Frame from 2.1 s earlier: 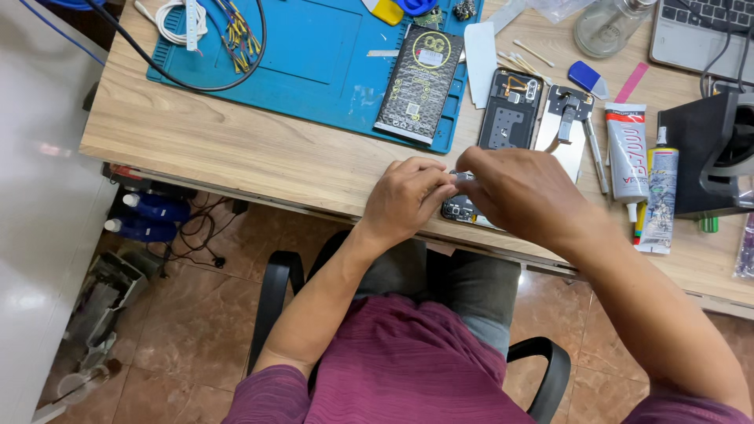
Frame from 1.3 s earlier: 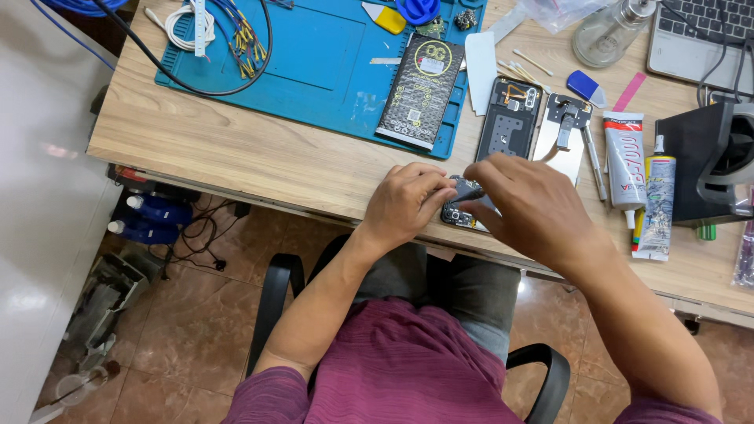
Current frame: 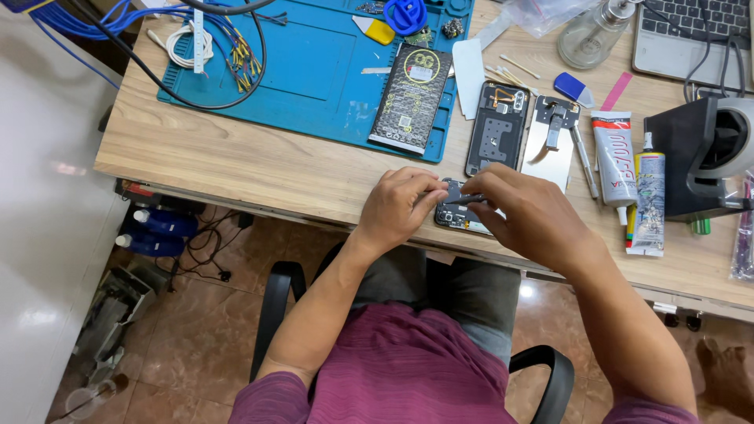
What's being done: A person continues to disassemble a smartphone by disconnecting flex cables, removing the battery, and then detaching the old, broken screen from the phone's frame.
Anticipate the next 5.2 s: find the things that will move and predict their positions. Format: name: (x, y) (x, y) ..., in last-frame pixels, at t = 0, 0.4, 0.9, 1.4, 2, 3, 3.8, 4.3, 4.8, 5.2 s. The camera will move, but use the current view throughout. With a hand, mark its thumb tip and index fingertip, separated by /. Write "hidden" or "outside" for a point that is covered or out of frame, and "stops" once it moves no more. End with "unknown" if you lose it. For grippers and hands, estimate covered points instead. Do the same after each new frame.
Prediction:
opened smartphone body with battery: (476, 214) (492, 212) (492, 212) (492, 212) (492, 212) (478, 205) (474, 212) (480, 210) stops
grey precision screwdriver with red cap: (470, 199) (539, 176) (586, 148) (591, 152) (570, 169) (488, 180) (450, 179) (465, 162) (463, 172) (468, 170)
left hand: (445, 196)/(442, 199) (469, 173)/(473, 172) (526, 136)/(527, 139) (511, 148)/(489, 152) (484, 146)/(492, 133) (441, 198)/(440, 194) (439, 198)/(436, 199) (441, 199)/(441, 198) stops
right hand: (477, 212)/(468, 201) (540, 185)/(551, 175) (581, 155)/(596, 147) (589, 158)/(601, 151) (576, 173)/(585, 172) (485, 191)/(490, 187) (455, 192)/(449, 173) (468, 172)/(470, 161) (471, 178)/(469, 172) (476, 176)/(473, 172)

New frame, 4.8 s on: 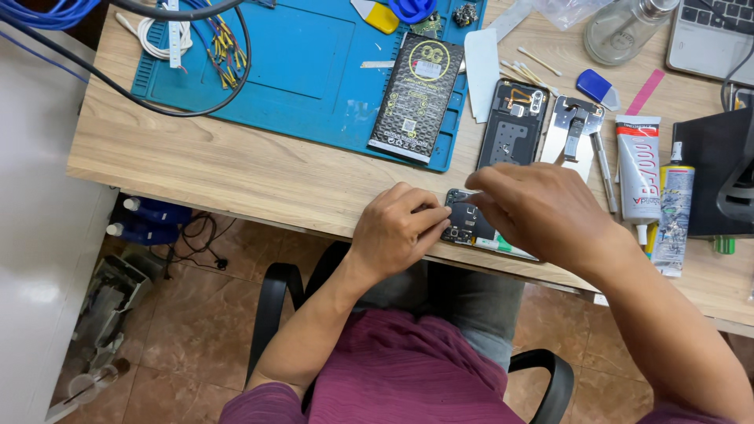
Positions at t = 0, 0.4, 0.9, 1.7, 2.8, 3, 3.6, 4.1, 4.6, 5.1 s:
opened smartphone body with battery: (487, 228) (488, 228) (490, 228) (519, 232) (505, 226) (501, 226) (496, 225) (497, 224) stops
grey precision screwdriver with red cap: (474, 196) (479, 195) (484, 202) (607, 196) (523, 231) (513, 237) (519, 222) (523, 223) (545, 223) (546, 237)
left hand: (447, 225)/(449, 222) (449, 226)/(451, 221) (451, 227)/(453, 222) (516, 192)/(510, 190) (475, 257)/(472, 201) (473, 256)/(470, 200) (467, 255)/(468, 200) (462, 264)/(468, 201) (459, 265)/(468, 203) (451, 260)/(469, 204)
right hand: (483, 204)/(481, 196) (488, 203)/(486, 197) (486, 215)/(477, 198) (605, 205)/(624, 200) (505, 242)/(513, 221) (496, 238)/(503, 219) (496, 233)/(499, 213) (496, 233)/(500, 215) (532, 238)/(531, 212) (535, 241)/(531, 212)

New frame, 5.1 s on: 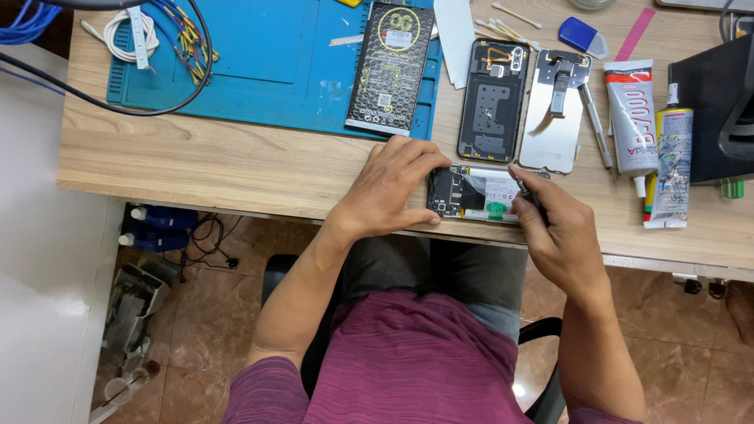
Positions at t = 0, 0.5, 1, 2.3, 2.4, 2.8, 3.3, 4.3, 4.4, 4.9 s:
opened smartphone body with battery: (484, 194) (482, 195) (484, 196) (460, 190) (459, 190) (460, 191) (463, 193) (460, 195) (465, 200) (468, 200)
grey precision screwdriver with red cap: (529, 197) (519, 199) (499, 228) hidden hidden hidden hidden hidden (440, 207) (447, 207)
right hand: (518, 203)/(512, 173) (513, 208)/(514, 186) (504, 247)/(505, 234) (440, 225)/(465, 206) (443, 229)/(459, 218) (464, 226)/(468, 235) (456, 220)/(464, 224) (450, 216)/(447, 207) (459, 236)/(436, 207) (455, 236)/(445, 204)

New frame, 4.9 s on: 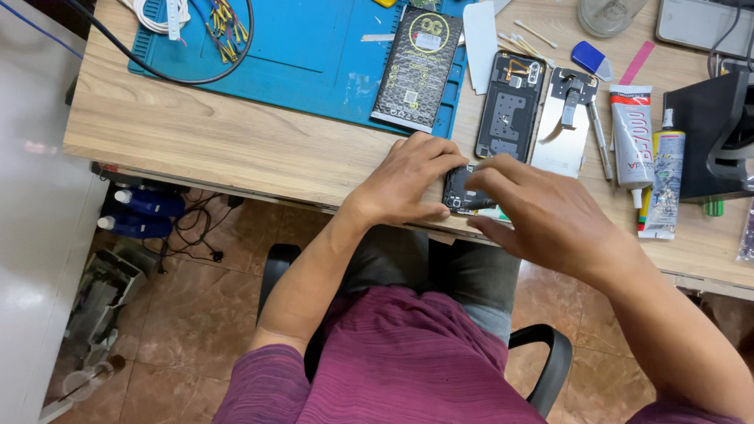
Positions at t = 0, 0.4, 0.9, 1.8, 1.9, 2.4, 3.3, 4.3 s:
opened smartphone body with battery: (485, 197) (487, 197) (484, 191) (509, 197) (509, 197) (509, 197) (510, 192) (515, 190)
grey precision screwdriver with red cap: (475, 197) (476, 199) (487, 202) (580, 173) (604, 172) (629, 167) (537, 200) (590, 117)
black motherboard cover with graphite flap: (461, 191) (461, 191) (461, 191) (461, 191) (461, 191) (461, 191) (468, 187) (515, 101)
left hand: (446, 222)/(464, 170) (445, 222)/(467, 170) (447, 222)/(465, 170) (518, 188)/(514, 169) (535, 167)/(535, 170) (512, 154)/(525, 127) (471, 224)/(494, 156) (466, 221)/(467, 144)
right hand: (480, 225)/(474, 193) (483, 222)/(470, 202) (489, 214)/(491, 198) (580, 183)/(593, 179) (594, 182)/(608, 178) (600, 189)/(631, 179) (500, 195)/(502, 177) (559, 114)/(568, 96)

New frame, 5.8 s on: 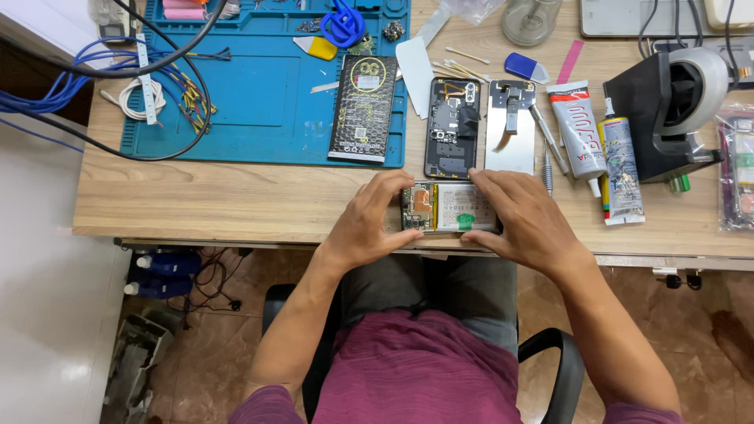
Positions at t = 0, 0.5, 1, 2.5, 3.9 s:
opened smartphone body with battery: (454, 207) (454, 210) (452, 225) (425, 223) (437, 263)
left hand: (422, 239)/(417, 189) (420, 246)/(417, 191) (420, 258)/(421, 210) (428, 231)/(441, 200) (445, 267)/(455, 263)
right hand: (465, 238)/(471, 177) (465, 242)/(466, 177) (464, 256)/(464, 201) (457, 297)/(463, 263) (458, 342)/(493, 298)

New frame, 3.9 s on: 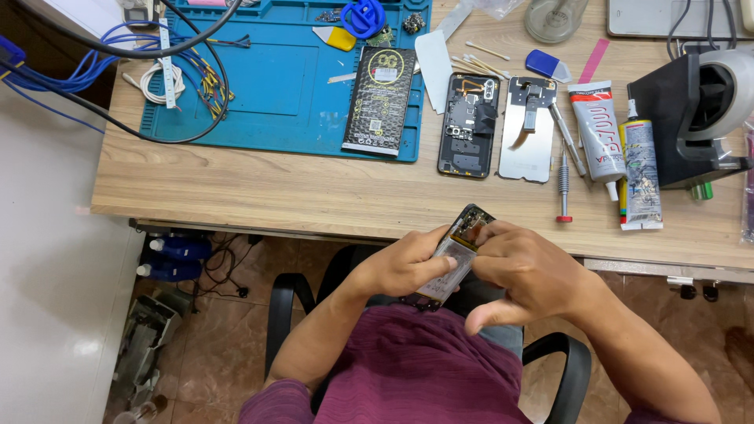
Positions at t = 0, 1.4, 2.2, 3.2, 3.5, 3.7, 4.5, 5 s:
opened smartphone body with battery: (449, 257) (448, 235) (437, 196) (442, 198) (443, 199) (444, 200) (439, 196) (450, 192)
left hand: (457, 261)/(466, 258) (436, 227)/(460, 204) (403, 203)/(461, 194) (407, 201)/(468, 193) (404, 199)/(473, 194) (404, 199)/(474, 196) (406, 202)/(462, 189) (436, 199)/(476, 183)
right hand: (467, 337)/(504, 295) (474, 230)/(474, 221) (427, 247)/(440, 228) (431, 248)/(445, 227) (433, 249)/(442, 228) (437, 250)/(444, 227) (437, 249)/(465, 215) (452, 215)/(452, 217)

